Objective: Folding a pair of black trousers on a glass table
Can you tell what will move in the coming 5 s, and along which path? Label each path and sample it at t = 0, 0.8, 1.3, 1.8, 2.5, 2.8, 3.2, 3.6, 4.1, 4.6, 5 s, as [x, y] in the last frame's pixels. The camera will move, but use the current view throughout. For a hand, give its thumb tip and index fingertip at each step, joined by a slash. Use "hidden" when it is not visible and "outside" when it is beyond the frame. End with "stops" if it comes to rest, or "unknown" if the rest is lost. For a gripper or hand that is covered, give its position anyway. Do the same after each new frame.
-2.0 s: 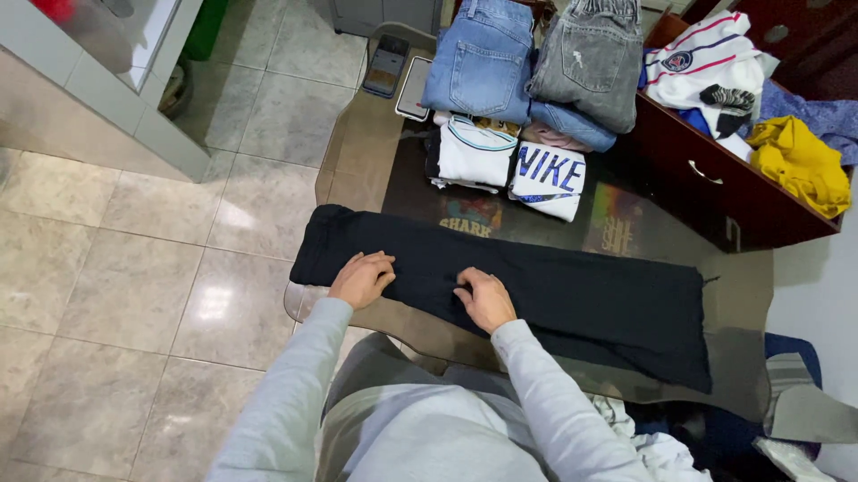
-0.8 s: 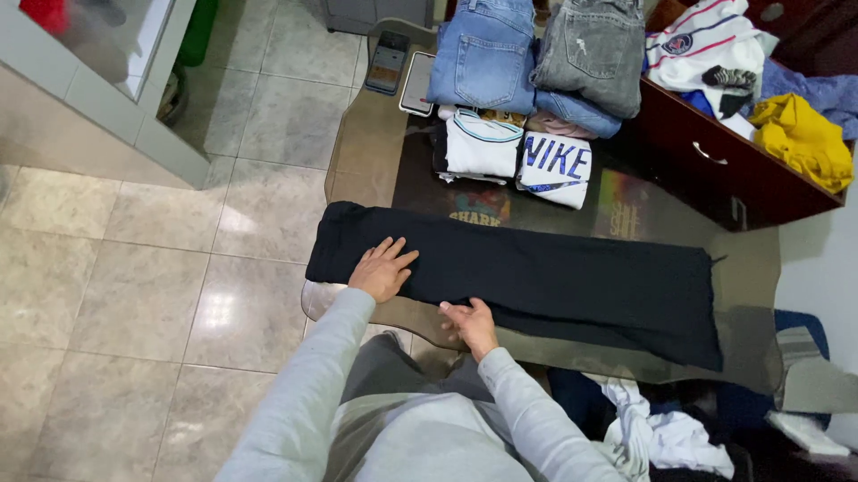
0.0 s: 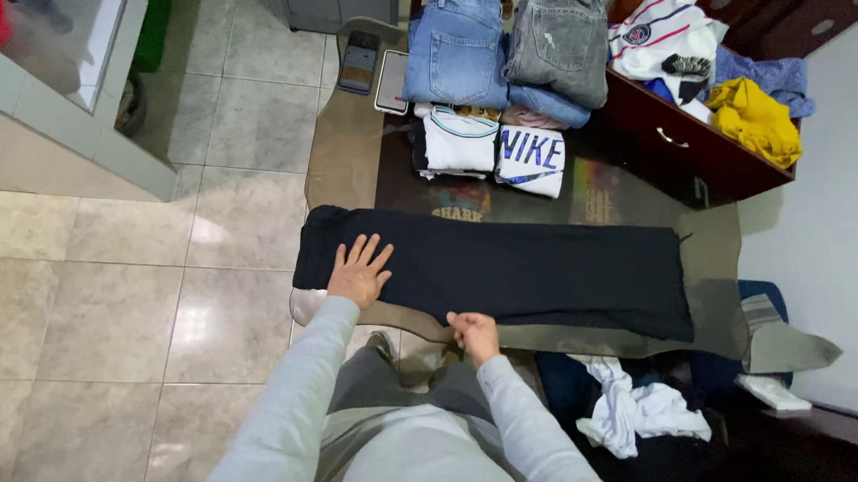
left hand: [390, 271]/[391, 248] [413, 290]/[409, 259] [410, 276]/[407, 236] [416, 278]/[414, 231] [416, 279]/[414, 228] [424, 281]/[422, 241] [466, 322]/[474, 303] [470, 322]/[469, 311] [470, 305]/[467, 303] [468, 308]/[463, 307] [461, 304]/[458, 304]
right hand: [448, 316]/[452, 324] [441, 307]/[450, 280] [427, 301]/[444, 249] [429, 270]/[444, 234] [511, 254]/[527, 226] [530, 263]/[543, 235] [596, 290]/[594, 280] [661, 321]/[675, 303] [660, 320]/[674, 317] [679, 313]/[686, 314] [698, 310]/[709, 313]

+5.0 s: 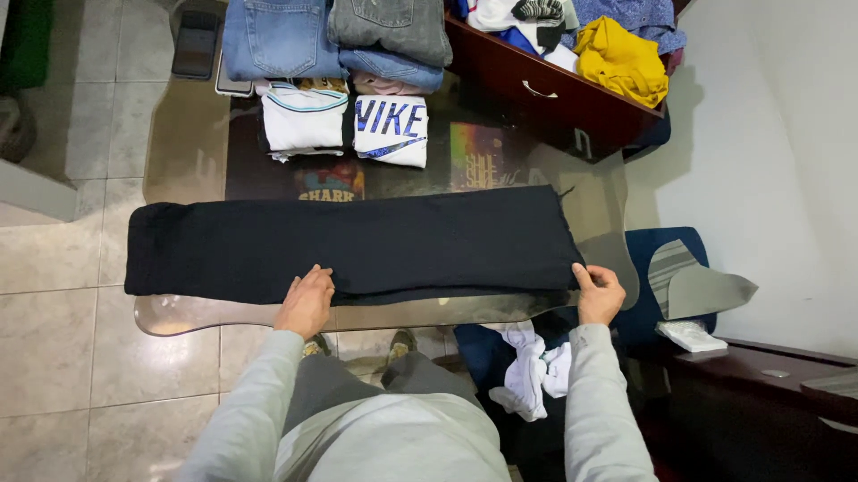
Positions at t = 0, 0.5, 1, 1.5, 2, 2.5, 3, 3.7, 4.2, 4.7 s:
left hand: [332, 290]/[332, 290] [333, 297]/[331, 298] [342, 295]/[334, 299] [345, 296]/[333, 263] [343, 293]/[335, 264] [344, 294]/[334, 264] [354, 294]/[335, 264] stops
right hand: [573, 266]/[583, 268] [568, 284]/[579, 282] [509, 261]/[520, 248] [376, 265]/[386, 232] [440, 228]/[455, 198] [507, 225]/[530, 204] [431, 242]/[445, 213] [427, 256]/[441, 224] [498, 234]/[521, 213] [418, 241]/[423, 212]

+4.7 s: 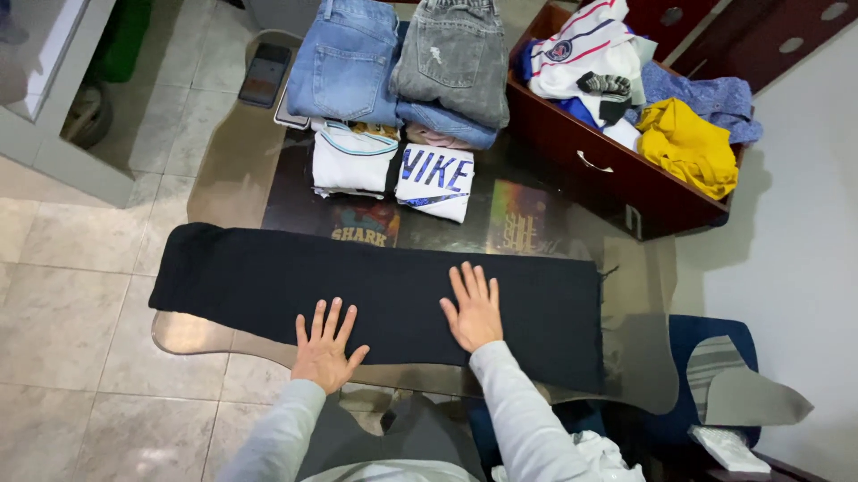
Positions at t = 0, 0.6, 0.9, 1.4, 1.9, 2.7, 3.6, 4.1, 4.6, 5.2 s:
black trousers: [381, 303] [381, 303] [381, 303] [381, 303] [381, 303] [377, 316] [283, 321] [263, 291] [241, 290] [256, 281]
left hand: [367, 346]/[355, 309] [368, 345]/[355, 308] [369, 345]/[355, 307] [367, 347]/[354, 308] [368, 347]/[353, 309] [384, 372]/[373, 327] [359, 311]/[381, 299] [308, 284]/[316, 264] [193, 277]/[211, 243] [168, 268]/[166, 239]
right hand: [443, 300]/[453, 270] [525, 286]/[547, 265] [542, 289]/[567, 271] [433, 303]/[445, 274] [539, 319]/[558, 299] [571, 333]/[597, 329] [426, 288]/[428, 267] [291, 316]/[296, 260] [283, 326]/[284, 287] [316, 327]/[324, 309]

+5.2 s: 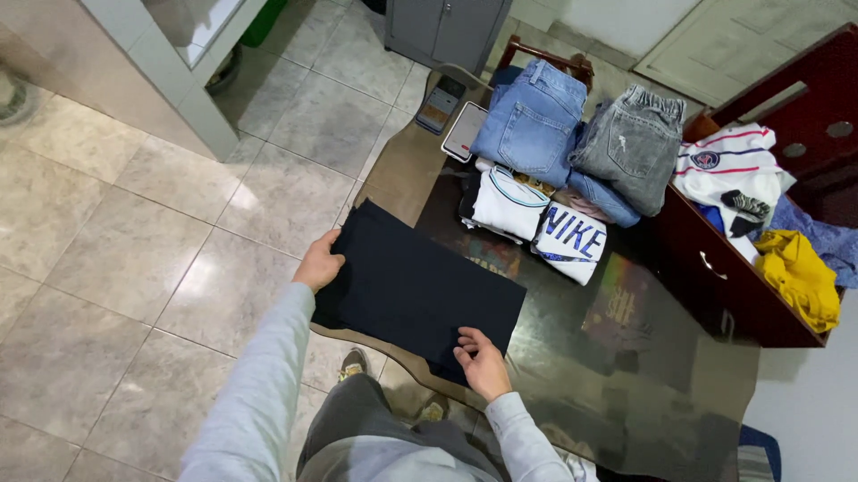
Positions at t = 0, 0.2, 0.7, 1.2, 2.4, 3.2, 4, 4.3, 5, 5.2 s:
black trousers: [418, 292] [421, 290] [422, 291] [422, 299] [504, 330] [518, 352] [524, 353] [520, 354] stops
left hand: [342, 257]/[339, 229] [337, 257]/[338, 229] [346, 259]/[325, 252] [359, 271]/[348, 258] [535, 316]/[511, 294] [510, 322]/[491, 311] [533, 319]/[526, 291] [526, 322]/[522, 313] [516, 303]/[501, 290] [513, 308]/[499, 299]
right hand: [457, 347]/[459, 331] [452, 345]/[455, 328] [435, 353]/[440, 326] [414, 340]/[428, 307] [470, 363]/[482, 342] [547, 361]/[561, 359] [570, 337]/[561, 334] [574, 339]/[555, 345] [571, 334]/[570, 338] [541, 362]/[580, 363]

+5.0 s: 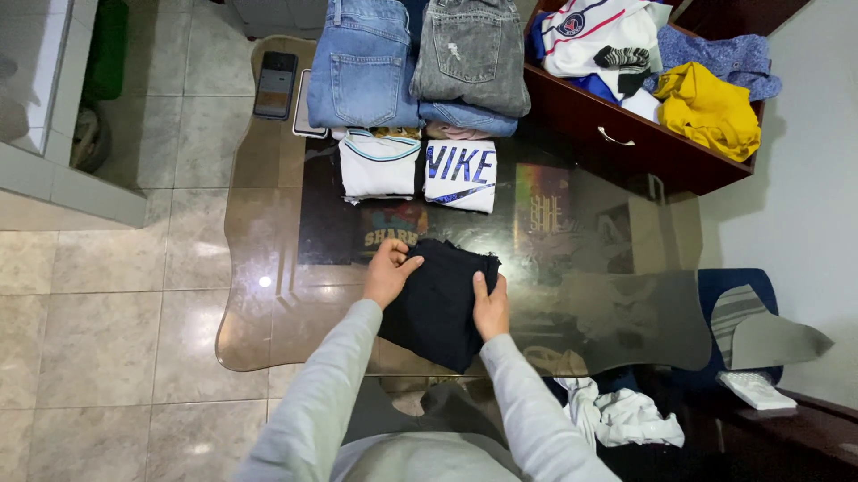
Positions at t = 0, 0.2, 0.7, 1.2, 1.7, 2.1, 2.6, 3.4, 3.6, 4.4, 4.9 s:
black trousers: [437, 304] [436, 304] [441, 304] [440, 306] [441, 303] [440, 305] [441, 327] [427, 302] [414, 295] [529, 231] [551, 178]
left hand: [421, 261]/[405, 254] [412, 270]/[399, 266] [404, 300]/[399, 302] [419, 288]/[403, 288] [410, 270]/[403, 281] [416, 271]/[395, 277] [424, 290]/[396, 297] [404, 259]/[395, 257] [391, 248]/[380, 242] [460, 218]/[454, 226] [447, 244]/[444, 250]
right hand: [479, 272]/[488, 273] [448, 315]/[495, 296] [483, 295]/[488, 300] [466, 290]/[492, 272] [463, 281]/[480, 278] [466, 278]/[485, 275] [465, 289]/[480, 290] [443, 277]/[479, 262] [416, 285]/[458, 262] [561, 217]/[576, 208] [586, 156]/[589, 149]

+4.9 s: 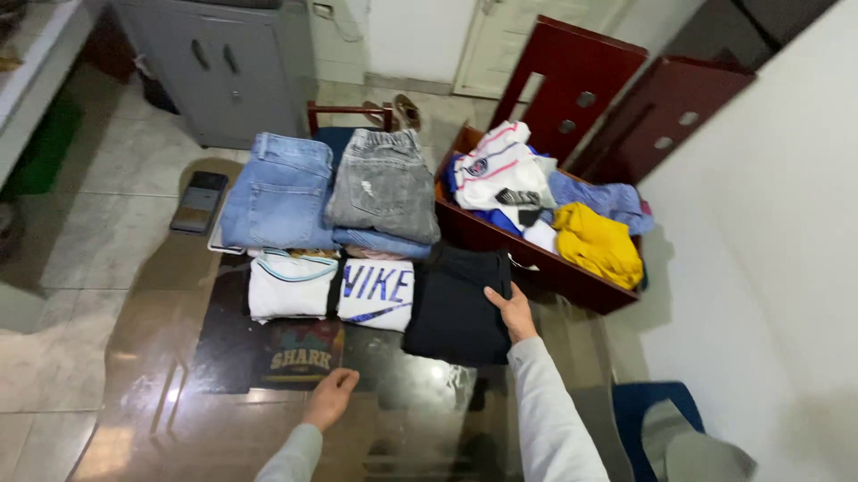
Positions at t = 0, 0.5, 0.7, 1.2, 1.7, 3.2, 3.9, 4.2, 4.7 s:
black trousers: [460, 304] [458, 300] [467, 313] [374, 289] [278, 179] [284, 186] stops
left hand: [356, 372]/[356, 376] [359, 378]/[360, 383] [365, 369]/[363, 379] [343, 284]/[322, 268] [240, 153]/[230, 154] [320, 176]/[306, 140] [325, 192]/[310, 152] [306, 174]/[297, 149] [297, 282]/[310, 273]
right hand: [486, 288]/[493, 278] [485, 279]/[490, 272] [500, 291]/[499, 275] [398, 259]/[408, 239] [289, 143]/[329, 137] [349, 180]/[361, 155] [352, 191]/[363, 164] [361, 187]/[367, 165] [355, 289]/[351, 283]

